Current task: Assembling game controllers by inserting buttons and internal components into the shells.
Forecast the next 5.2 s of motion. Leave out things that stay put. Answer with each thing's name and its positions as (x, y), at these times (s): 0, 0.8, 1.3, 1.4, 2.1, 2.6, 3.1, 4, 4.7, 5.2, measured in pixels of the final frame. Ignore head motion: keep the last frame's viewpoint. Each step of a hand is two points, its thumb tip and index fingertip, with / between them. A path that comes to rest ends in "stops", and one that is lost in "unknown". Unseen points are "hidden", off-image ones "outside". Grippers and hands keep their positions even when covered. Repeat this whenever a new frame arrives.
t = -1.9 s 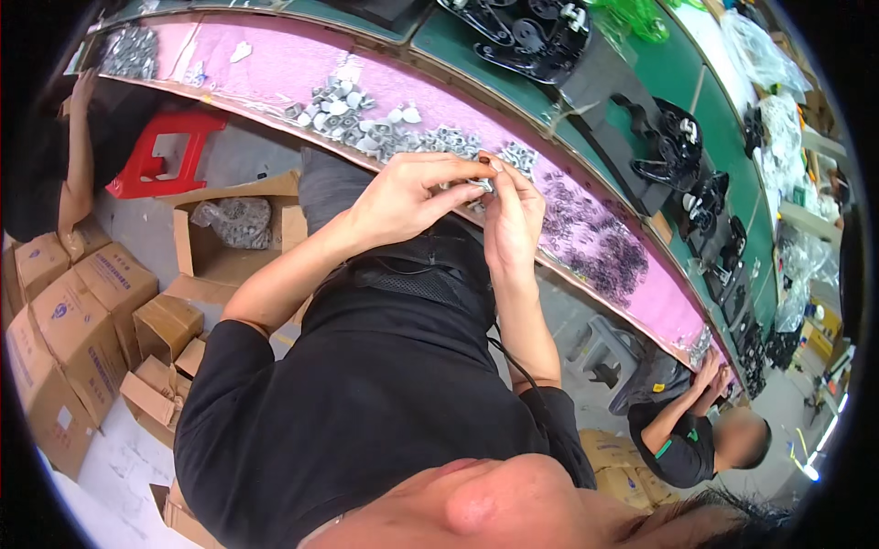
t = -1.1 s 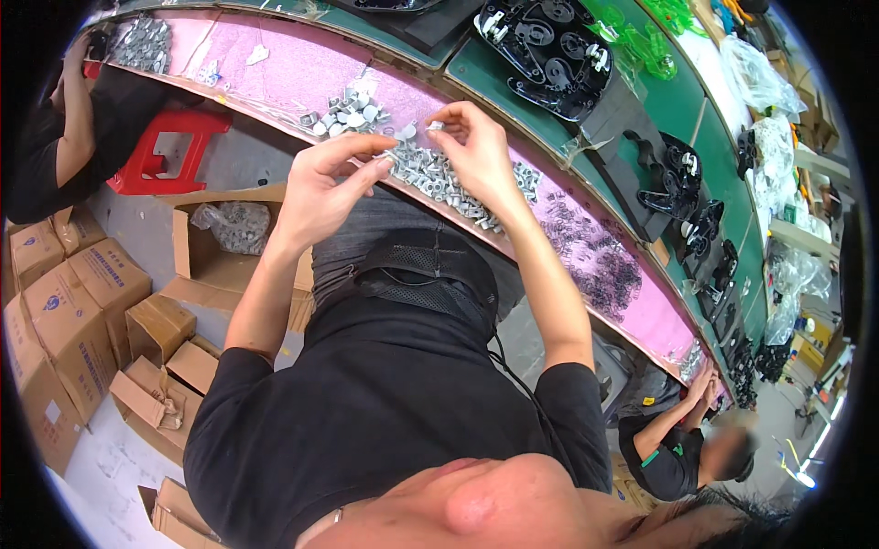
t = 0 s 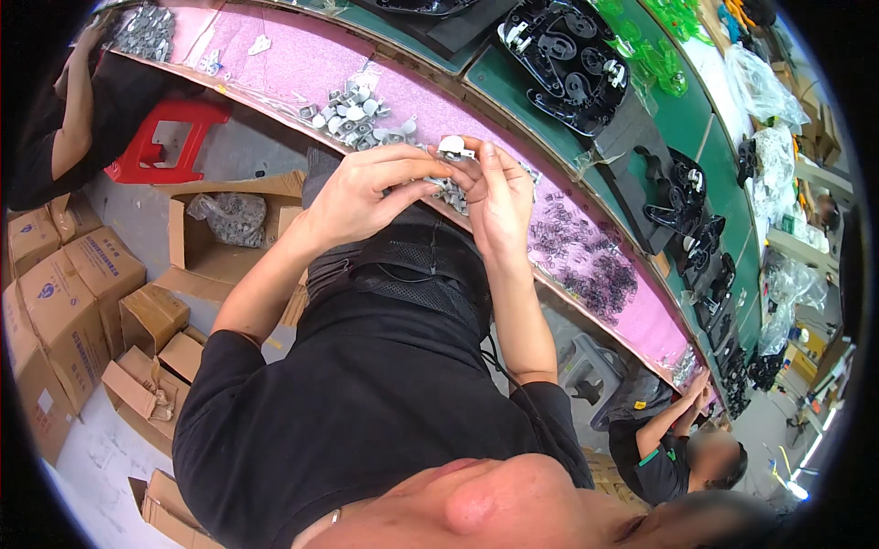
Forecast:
grey trigger button: (452, 145) (440, 150) (438, 147) (437, 144) (435, 139) (457, 132) (425, 83) (416, 75) (369, 37) (370, 56)
black controller shell: hidden hidden hidden hidden hidden hidden (751, 145) (719, 124) (519, 90) (449, 110)
left hand: (428, 184)/(444, 169) (424, 187)/(439, 170) (425, 180)/(426, 166) (425, 178)/(426, 164) (432, 171)/(437, 147) (429, 169)/(444, 137) (402, 106)/(402, 85) (390, 103)/(390, 80) (423, 100)/(430, 61) (412, 97)/(415, 75)
right hand: (482, 146)/(459, 131) (462, 158)/(449, 144) (460, 159)/(449, 144) (459, 160)/(448, 142) (461, 166)/(452, 149) (449, 155)/(447, 129) (724, 111)/(729, 118) (723, 122)/(725, 132) (568, 89)/(556, 72) (476, 118)/(490, 89)

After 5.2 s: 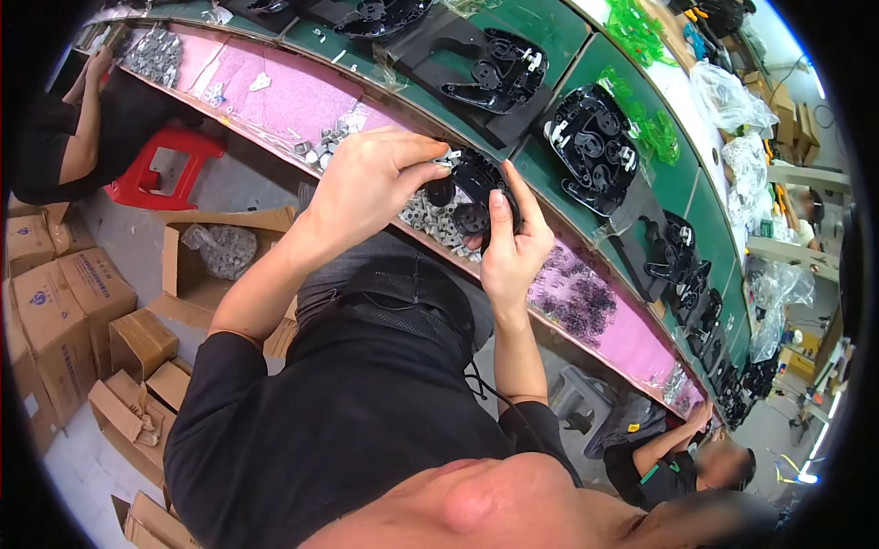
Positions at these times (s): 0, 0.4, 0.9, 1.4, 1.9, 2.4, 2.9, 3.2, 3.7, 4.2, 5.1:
grey trigger button: (449, 159) (439, 158) (423, 164) (424, 164) (424, 154) (415, 169) (428, 119) (463, 54) stops
black controller shell: (477, 189) (463, 187) (445, 192) (440, 184) (440, 178) (435, 189) (456, 146) (493, 73) stops
left hand: (436, 170)/(438, 147) (422, 169)/(427, 148) (409, 169)/(430, 137) (398, 171)/(398, 156) (398, 160)/(400, 150) (365, 122)/(383, 113) (401, 135)/(412, 110) (424, 64)/(420, 48) (352, 132)/(353, 122) (446, 166)/(447, 158) (494, 190)/(493, 179)
right hand: (493, 191)/(504, 162) (480, 194)/(494, 164) (480, 192)/(476, 170) (481, 179)/(463, 180) (479, 173)/(465, 168) (476, 181)/(455, 191) (511, 199)/(497, 171) (498, 246)/(491, 224) (514, 246)/(516, 230) (498, 205)/(503, 203) (511, 222)/(515, 218)

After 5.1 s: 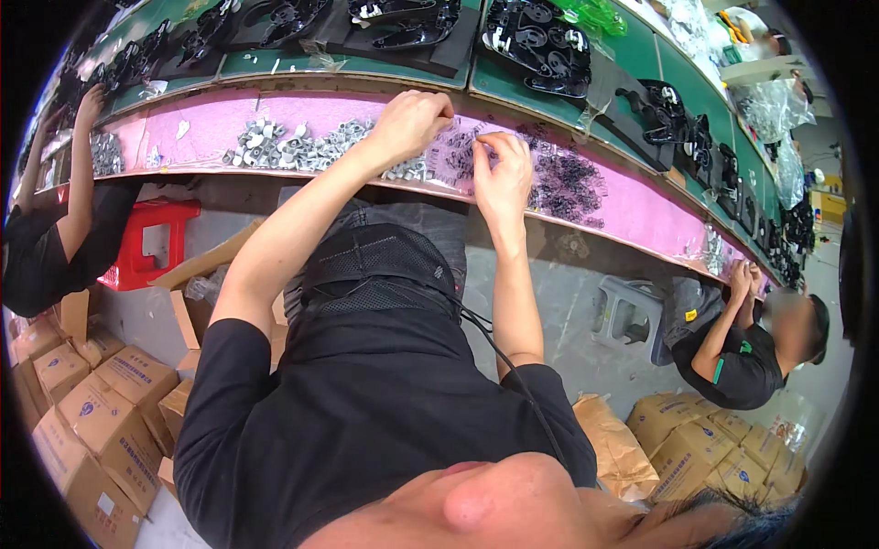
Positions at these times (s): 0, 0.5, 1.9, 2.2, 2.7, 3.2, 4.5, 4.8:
small grey plastic trigger bracket: hidden hidden (318, 128) (287, 127) (273, 133) (249, 135) (208, 154) (227, 154)
small black spring: (477, 136) (436, 144) (348, 116) (310, 103) hidden hidden hidden hidden
left hand: (450, 122)/(445, 113) (430, 156)/(434, 142) (303, 135)/(311, 121) (281, 137)/(279, 128) (259, 146)/(253, 137) (239, 147)/(238, 121) (206, 162)/(205, 144) (228, 161)/(228, 141)
right hand: (479, 144)/(482, 139) (439, 148)/(433, 140) (350, 109)/(350, 93) (311, 101)/(310, 91) (282, 119)/(286, 109) (258, 115)/(257, 114) (235, 118)/(230, 119) (238, 116)/(233, 116)

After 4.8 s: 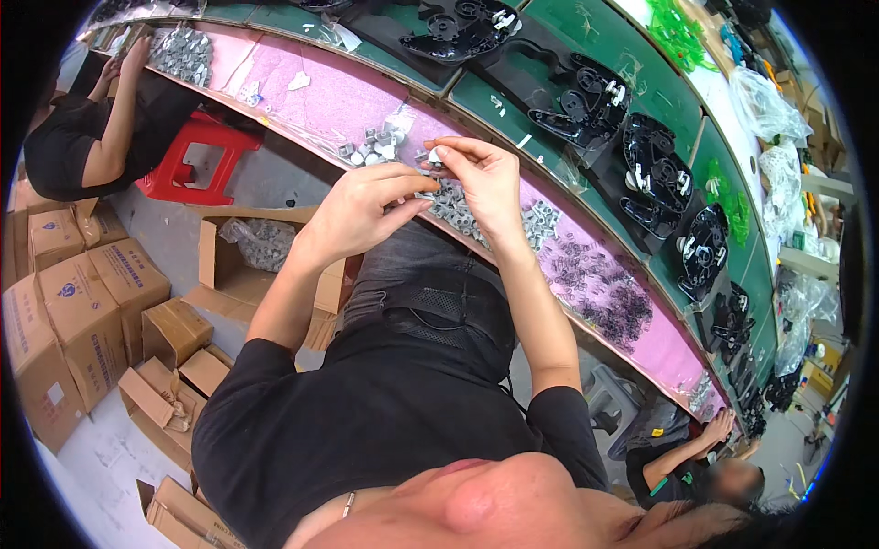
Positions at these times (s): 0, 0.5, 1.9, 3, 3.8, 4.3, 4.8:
small grey plastic trigger bracket: (426, 196) (431, 192) (429, 177) hidden hidden hidden hidden
grey trigger button: (435, 155) (445, 156) (432, 163) (458, 208) (471, 196) (472, 194) (475, 191)
left hand: (422, 204)/(434, 184) (426, 202)/(436, 183) (417, 180)/(416, 169) (449, 219)/(468, 191) (465, 210)/(478, 186) (467, 205)/(481, 182) (470, 203)/(483, 178)
right hand: (442, 148)/(432, 140) (457, 147)/(444, 139) (443, 166)/(434, 148) (469, 201)/(464, 184) (624, 297)/(641, 290) (629, 295)/(645, 286) (632, 296)/(649, 283)

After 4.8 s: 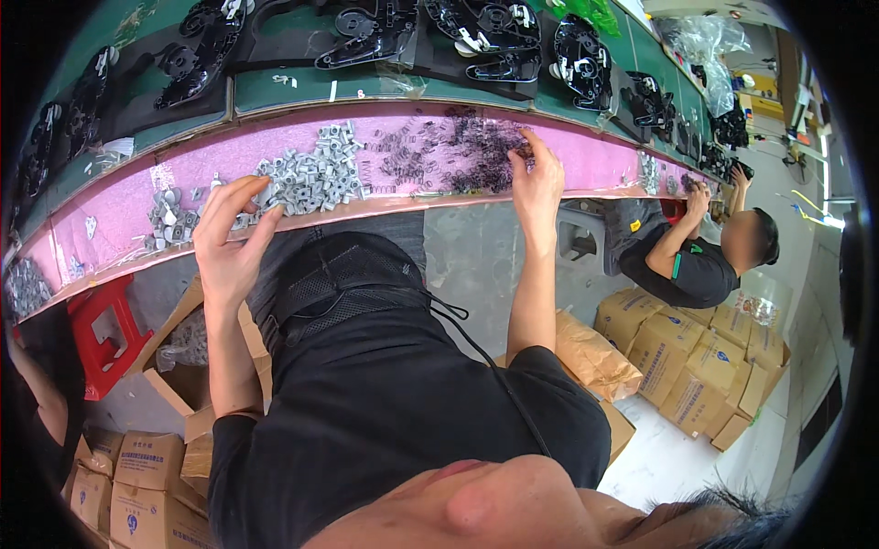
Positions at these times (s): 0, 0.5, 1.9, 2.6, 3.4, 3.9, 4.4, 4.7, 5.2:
grey trigger button: (268, 198) (267, 194) (266, 192) (260, 193) (202, 179) (211, 180) (212, 179) (204, 182) (201, 182)
tangled clump of black springs: (516, 144) (497, 148) (529, 140) (506, 142) (488, 149) (488, 149) (488, 149) hidden hidden
pile of grey plastic brackets: (316, 174) (316, 174) (316, 174) (316, 174) (316, 174) (316, 174) (316, 174) (292, 176) (280, 174)
left hand: (274, 211)/(264, 180) (274, 209)/(264, 178) (275, 206)/(263, 176) (268, 206)/(254, 175) (213, 193)/(193, 167) (221, 195)/(201, 168) (223, 191)/(203, 165) (219, 194)/(195, 168) (213, 198)/(191, 170)
right hand: (513, 155)/(522, 131) (490, 147)/(500, 130) (522, 141)/(534, 127) (511, 140)/(520, 128) (416, 165)/(417, 144) (380, 175)/(373, 166) (368, 164)/(362, 137) (320, 182)/(318, 118) (290, 180)/(277, 148)

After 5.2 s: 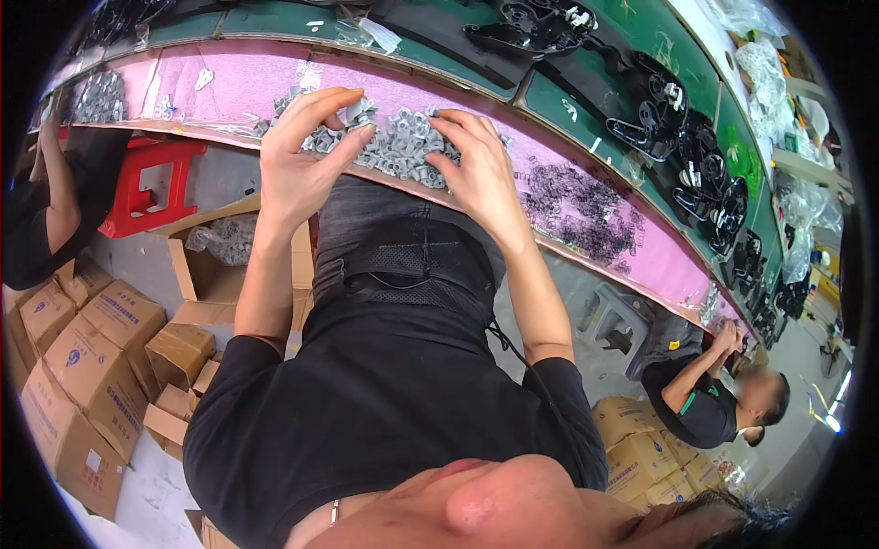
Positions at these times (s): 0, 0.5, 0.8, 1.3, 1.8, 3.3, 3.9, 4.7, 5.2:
grey trigger button: (358, 111) (339, 105) (297, 105) (283, 97) (300, 103) (192, 211) (163, 203) (236, 144) (252, 152)
black controller shell: hidden hidden hidden hidden hidden outside (218, 154) (284, 149) (294, 162)
pile of grey plastic brackets: (419, 147) (407, 143) (421, 139) (411, 134) (362, 150) (362, 150) (362, 150) hidden hidden
left hand: (361, 133)/(357, 93) (346, 124)/(335, 86) (307, 120)/(293, 87) (292, 114)/(275, 83) (309, 115)/(296, 89) (201, 219)/(182, 205) (177, 215)/(150, 202) (234, 165)/(208, 134) (249, 168)/(232, 134)
right hand: (434, 159)/(437, 123) (411, 163)/(398, 139) (386, 172)/(372, 156) (361, 136)/(350, 115) (326, 98)/(317, 78) outside (212, 107)/(215, 94) (314, 122)/(311, 95) (332, 122)/(331, 102)

